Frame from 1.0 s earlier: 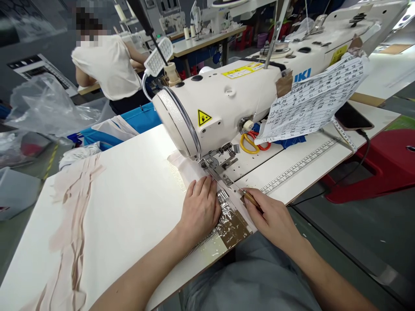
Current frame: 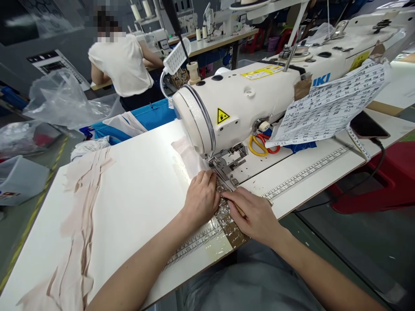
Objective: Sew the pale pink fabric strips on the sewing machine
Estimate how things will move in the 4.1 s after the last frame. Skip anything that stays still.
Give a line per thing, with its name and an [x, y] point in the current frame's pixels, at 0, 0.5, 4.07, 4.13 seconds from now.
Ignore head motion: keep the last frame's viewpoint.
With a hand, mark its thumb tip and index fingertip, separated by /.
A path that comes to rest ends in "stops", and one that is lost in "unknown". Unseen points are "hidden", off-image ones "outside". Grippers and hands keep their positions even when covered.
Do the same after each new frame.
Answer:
wooden-handled awl: [237, 206] hidden hidden [277, 247]
long pale pink elastic strip: [227, 186] [225, 183] [247, 212] [247, 212]
left hand: [215, 187]/[219, 175] [213, 186]/[218, 175] [145, 213]/[152, 212] [147, 218]/[156, 218]

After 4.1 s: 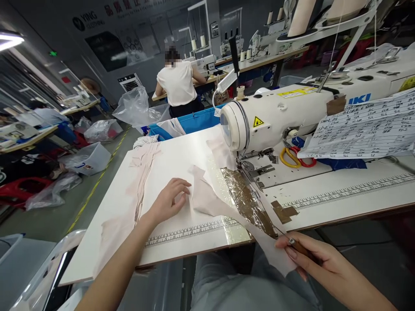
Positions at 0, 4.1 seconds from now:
wooden-handled awl: [296, 245] [343, 274]
pale pink fabric piece: [227, 209] [265, 204]
left hand: [184, 193]/[189, 196] [252, 193]/[248, 181]
right hand: [282, 246]/[274, 245] [326, 266]/[314, 270]

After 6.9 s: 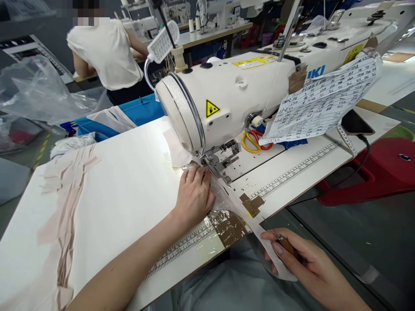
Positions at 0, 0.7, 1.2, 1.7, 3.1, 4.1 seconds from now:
wooden-handled awl: [285, 244] [246, 285] [237, 215] [233, 179] stops
red and yellow scissors: [255, 142] [255, 142] [255, 142] [252, 147] [296, 217] [274, 156]
pale pink fabric piece: [227, 200] [235, 198] [169, 175] [135, 189] stops
long pale pink elastic strip: [241, 208] [241, 208] [241, 208] [241, 208] [245, 232] [205, 226]
short pink strip with yellow tape: hidden [244, 214] [244, 214] [244, 214] [235, 203] [236, 202]
left hand: [210, 186]/[211, 172] [237, 228]/[237, 235] [153, 191]/[152, 195] [234, 234]/[238, 232] [256, 235]/[254, 225] [175, 194]/[175, 190]
right hand: [272, 243]/[260, 242] [259, 284]/[232, 282] [255, 171]/[247, 163] [252, 150]/[256, 146] [293, 237]/[300, 216] [268, 173]/[265, 173]

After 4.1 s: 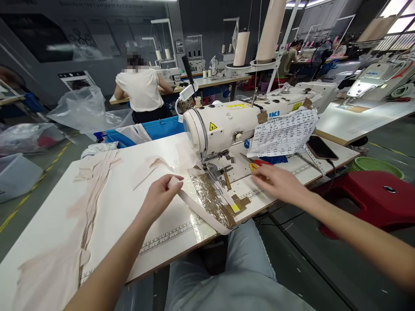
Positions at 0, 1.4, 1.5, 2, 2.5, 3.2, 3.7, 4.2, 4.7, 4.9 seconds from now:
wooden-handled awl: [227, 180] [227, 180] hidden hidden hidden [220, 186] [218, 182] [219, 183] [219, 188] [223, 197]
long pale pink elastic strip: [202, 213] [220, 208] [219, 206] [191, 217] [212, 207] [219, 206] [221, 206] [222, 207] [222, 210] [219, 204]
short pink strip with yellow tape: [229, 200] [219, 172] [210, 177] [198, 212] stops
left hand: [184, 181]/[183, 182] [193, 166]/[193, 167] [190, 165]/[191, 166] [152, 179]/[151, 175] [198, 177]/[199, 178] [209, 183]/[203, 189] [208, 186]/[205, 186] [208, 184]/[208, 189] [209, 187]/[205, 192] [214, 192]/[208, 197]
right hand: [253, 177]/[252, 179] [232, 169]/[229, 175] [221, 176]/[217, 182] [221, 172]/[222, 170] [225, 174]/[228, 174] [210, 186]/[212, 186] [211, 182]/[210, 183] [212, 183]/[211, 184] [211, 186]/[208, 187] [213, 196]/[213, 194]

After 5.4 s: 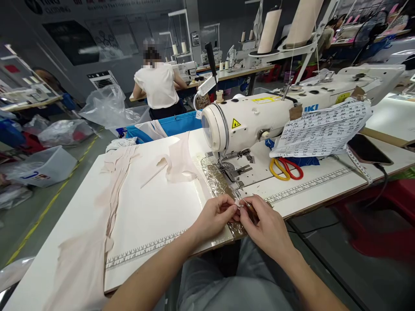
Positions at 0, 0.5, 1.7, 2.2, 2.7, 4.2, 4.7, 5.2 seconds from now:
wooden-handled awl: [250, 211] [251, 214] [245, 189] [237, 182] [237, 183] [242, 190] [242, 191] [240, 187]
long pale pink elastic strip: [239, 207] [240, 211] [252, 212] [255, 216] [255, 217] [242, 198] stops
left hand: [244, 205]/[237, 211] [243, 208]/[238, 214] [226, 202]/[231, 203] [231, 198]/[231, 193] [233, 198]/[232, 191] [233, 199]/[233, 188] stops
right hand: [244, 208]/[242, 207] [244, 210]/[243, 215] [246, 192]/[246, 198] [238, 184]/[237, 187] [237, 183]/[236, 184] [248, 193]/[243, 192] [244, 192]/[240, 191] [246, 193]/[240, 190]

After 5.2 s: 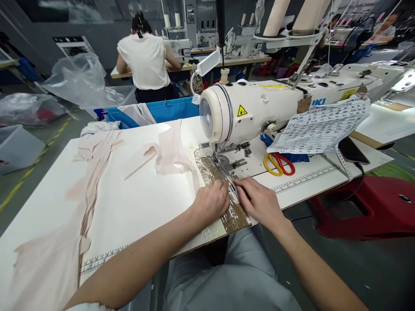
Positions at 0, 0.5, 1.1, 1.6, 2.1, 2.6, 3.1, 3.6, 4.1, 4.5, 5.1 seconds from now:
wooden-handled awl: [236, 182] [243, 182] [251, 181] stops
pale pink fabric piece: [171, 136] [171, 136] [171, 136] [171, 136] [171, 136] [179, 158] [181, 157] [175, 158] stops
pale pink fabric piece: [168, 162] [166, 160] [161, 161] [162, 158] [171, 161] [184, 230] [199, 234] [194, 229] [180, 228] [180, 228] [184, 227]
long pale pink elastic strip: [235, 194] [243, 203] stops
short pink strip with yellow tape: [196, 180] [196, 180] [169, 204] [170, 208] [170, 223] [193, 232] [213, 239] [231, 246] hidden hidden hidden
small metal thread snips: hidden hidden [247, 149] [208, 168] [200, 163] [223, 268] [228, 259] [256, 246] [200, 202] [200, 201] [210, 211]
left hand: [228, 193]/[228, 181] [201, 169]/[198, 159] [184, 168]/[187, 168] [190, 170]/[184, 174] [193, 182]/[184, 186] [230, 299]/[238, 297] [194, 211]/[201, 200] [189, 218]/[199, 199] [185, 219]/[195, 205] stops
right hand: [241, 188]/[235, 185] [259, 166]/[258, 164] [243, 153]/[246, 150] [211, 172]/[210, 179] [203, 175]/[200, 178] [225, 264]/[229, 278] [232, 257]/[232, 270] [259, 250]/[261, 264] [204, 205]/[200, 204] [202, 204]/[199, 203] [213, 212]/[209, 216]

